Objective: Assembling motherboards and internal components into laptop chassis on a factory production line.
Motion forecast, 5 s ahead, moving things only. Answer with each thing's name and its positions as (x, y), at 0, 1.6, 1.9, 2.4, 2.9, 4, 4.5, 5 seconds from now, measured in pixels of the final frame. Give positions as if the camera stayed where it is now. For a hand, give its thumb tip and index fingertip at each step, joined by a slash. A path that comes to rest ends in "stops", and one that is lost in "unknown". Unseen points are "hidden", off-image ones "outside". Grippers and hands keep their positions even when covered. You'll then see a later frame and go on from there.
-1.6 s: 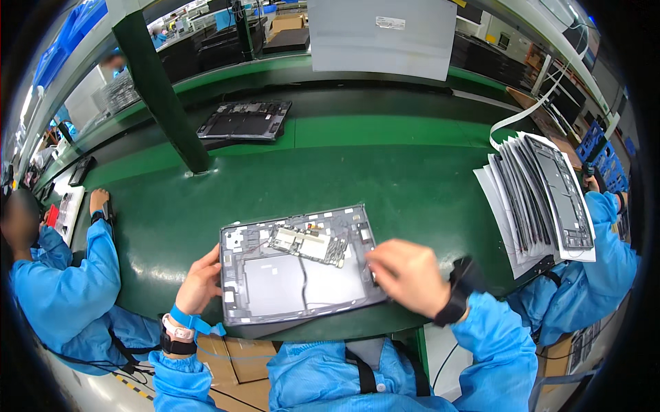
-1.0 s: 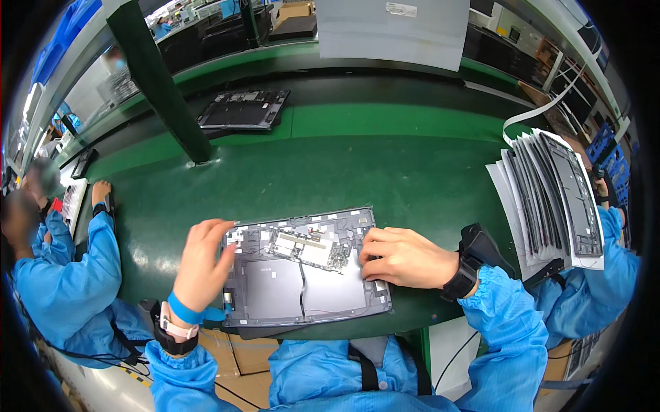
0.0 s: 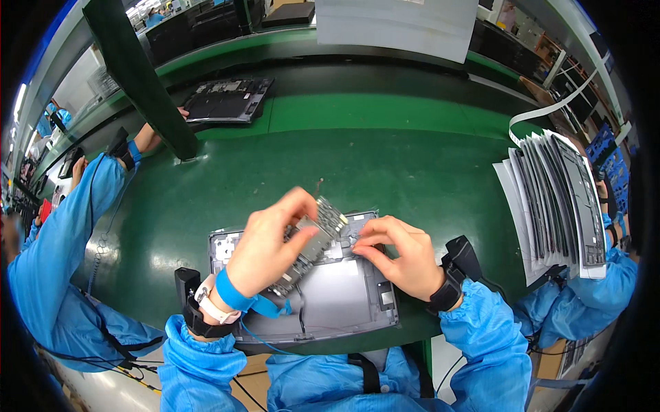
motherboard with metal shields: (307, 245) (330, 251) (331, 250) (332, 250) hidden (333, 251) (328, 251) (320, 257)
left hand: (313, 230)/(309, 217) (325, 251)/(328, 239) stops
right hand: (360, 250)/(363, 230) (364, 243)/(360, 241) (365, 240)/(361, 240) (363, 241)/(360, 240) (363, 243)/(362, 243) (360, 245)/(359, 243) (368, 248)/(370, 235) (338, 339)/(339, 327)

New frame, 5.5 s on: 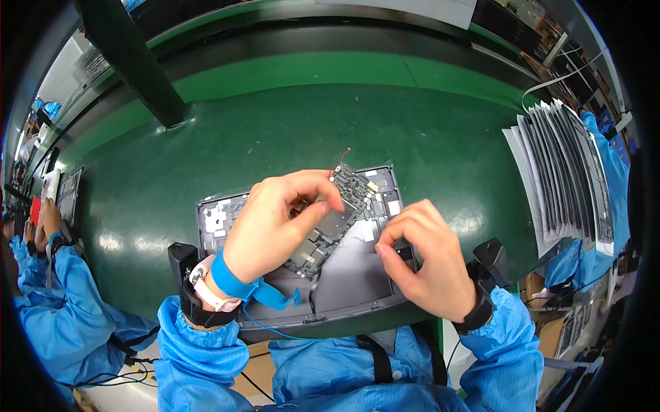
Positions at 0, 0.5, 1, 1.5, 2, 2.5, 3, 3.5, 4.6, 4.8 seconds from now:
motherboard with metal shields: (330, 221) (335, 224) (332, 217) (340, 221) (341, 223) (340, 223) (340, 223) (339, 224) (303, 203) (305, 204)
left hand: (322, 210)/(331, 188) (340, 228)/(343, 232) (342, 228)/(342, 226) (336, 224)/(340, 202) (335, 224)/(339, 201) unknown
right hand: (380, 254)/(388, 249) (382, 236)/(386, 228) (358, 235)/(364, 221) (384, 218)/(391, 211) unknown

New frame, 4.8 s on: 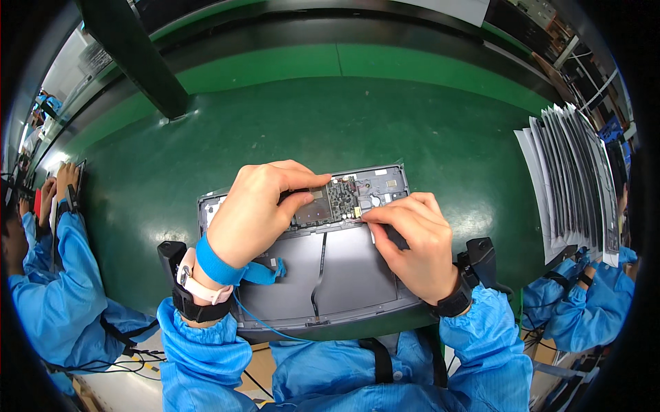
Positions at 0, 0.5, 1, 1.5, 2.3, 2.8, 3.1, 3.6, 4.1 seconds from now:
gray laptop chassis: (311, 250) (311, 250) (311, 250) (311, 250) (311, 250) (317, 246) (315, 248) (344, 159) (272, 39)
motherboard with metal shields: (311, 203) (312, 208) (293, 215) (283, 217) (176, 15) stops
left hand: (305, 197)/(326, 175) (308, 208)/(329, 184) (260, 176)/(274, 145) (201, 154)/(199, 140) (208, 157)/(208, 145) (221, 168)/(220, 149) (227, 167)/(227, 150) (205, 157)/(192, 142) (222, 155)/(212, 140)
right hand: (378, 224)/(374, 217) (377, 228)/(374, 221) (327, 201)/(318, 193) (270, 231)/(258, 209) (312, 208)/(301, 178) (436, 245)/(418, 228) (421, 245)/(404, 225) (455, 160)/(441, 153) (350, 40)/(341, 40)

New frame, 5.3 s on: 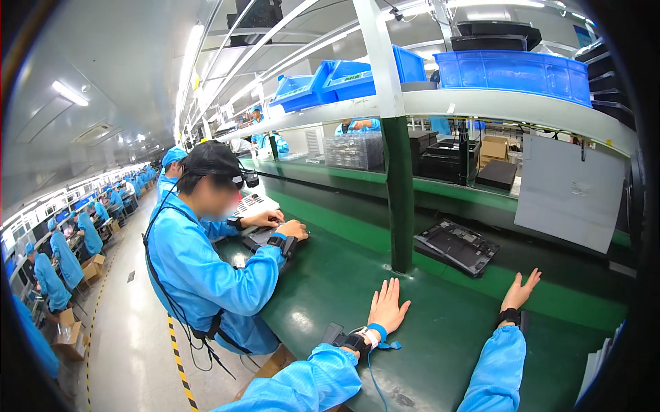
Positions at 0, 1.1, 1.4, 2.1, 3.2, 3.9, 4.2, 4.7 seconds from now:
right hand: (520, 274)/(537, 267) (499, 311)/(519, 290) (503, 314)/(521, 290) (405, 358)/(406, 335) (342, 352)/(357, 359) (354, 359)/(370, 364) (423, 365)/(414, 355) (438, 375)/(433, 351)

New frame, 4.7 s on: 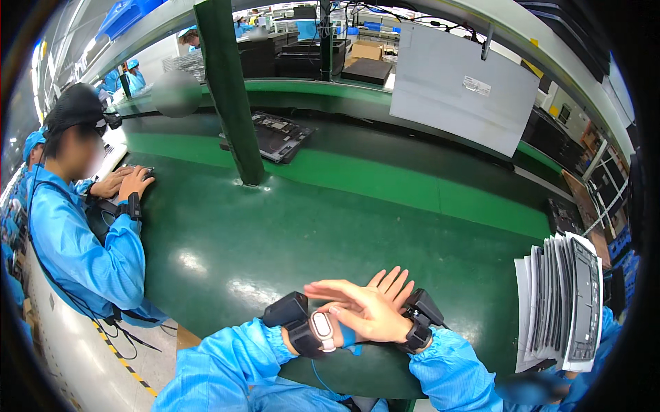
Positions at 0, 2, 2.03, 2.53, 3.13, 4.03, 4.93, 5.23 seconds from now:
gray laptop chassis: (565, 217) (565, 217) (565, 217) (565, 217) (553, 220) (493, 214) (371, 313) (372, 313)
left hand: (400, 312)/(410, 283) (381, 316)/(401, 289) (383, 320)/(405, 288) unknown
right hand: (333, 311)/(315, 282) (357, 310)/(350, 292) (355, 310)/(349, 292) (459, 216)/(462, 208) (540, 227)/(543, 226) (488, 240)/(491, 234) (445, 322)/(445, 315) (444, 314)/(444, 306)

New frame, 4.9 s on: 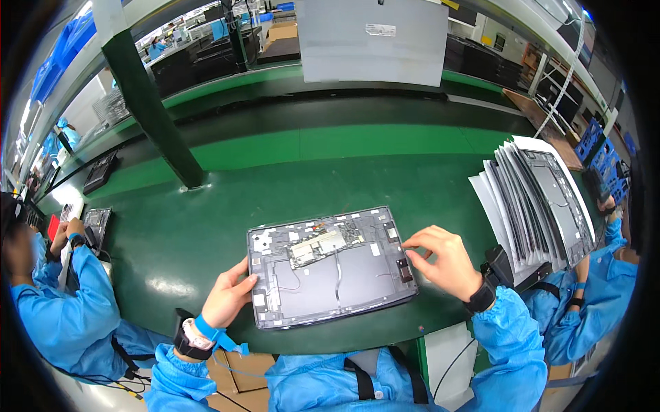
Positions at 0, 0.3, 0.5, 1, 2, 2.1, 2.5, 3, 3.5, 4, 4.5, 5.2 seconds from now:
motherboard with metal shields: (325, 244) (325, 244) (325, 244) (325, 238) (331, 268) (331, 271) (328, 248) (337, 254) (348, 248) (354, 254) stops
left hand: (256, 276)/(264, 256) (245, 263)/(239, 236) (264, 237)/(262, 223) (328, 254)/(320, 226) (326, 284)/(327, 253) (323, 293)/(328, 259) (323, 271)/(315, 253) (331, 261)/(331, 247) (346, 256)/(336, 242) (354, 262)/(341, 247) stops
right hand: (410, 254)/(407, 248) (407, 248)/(404, 240) (405, 262)/(401, 254) (387, 250)/(389, 245) (376, 242)/(378, 242) (375, 243)/(377, 243) (375, 245)/(378, 244) (376, 247)/(378, 245) (378, 240)/(380, 239) (379, 240)/(381, 238) stops

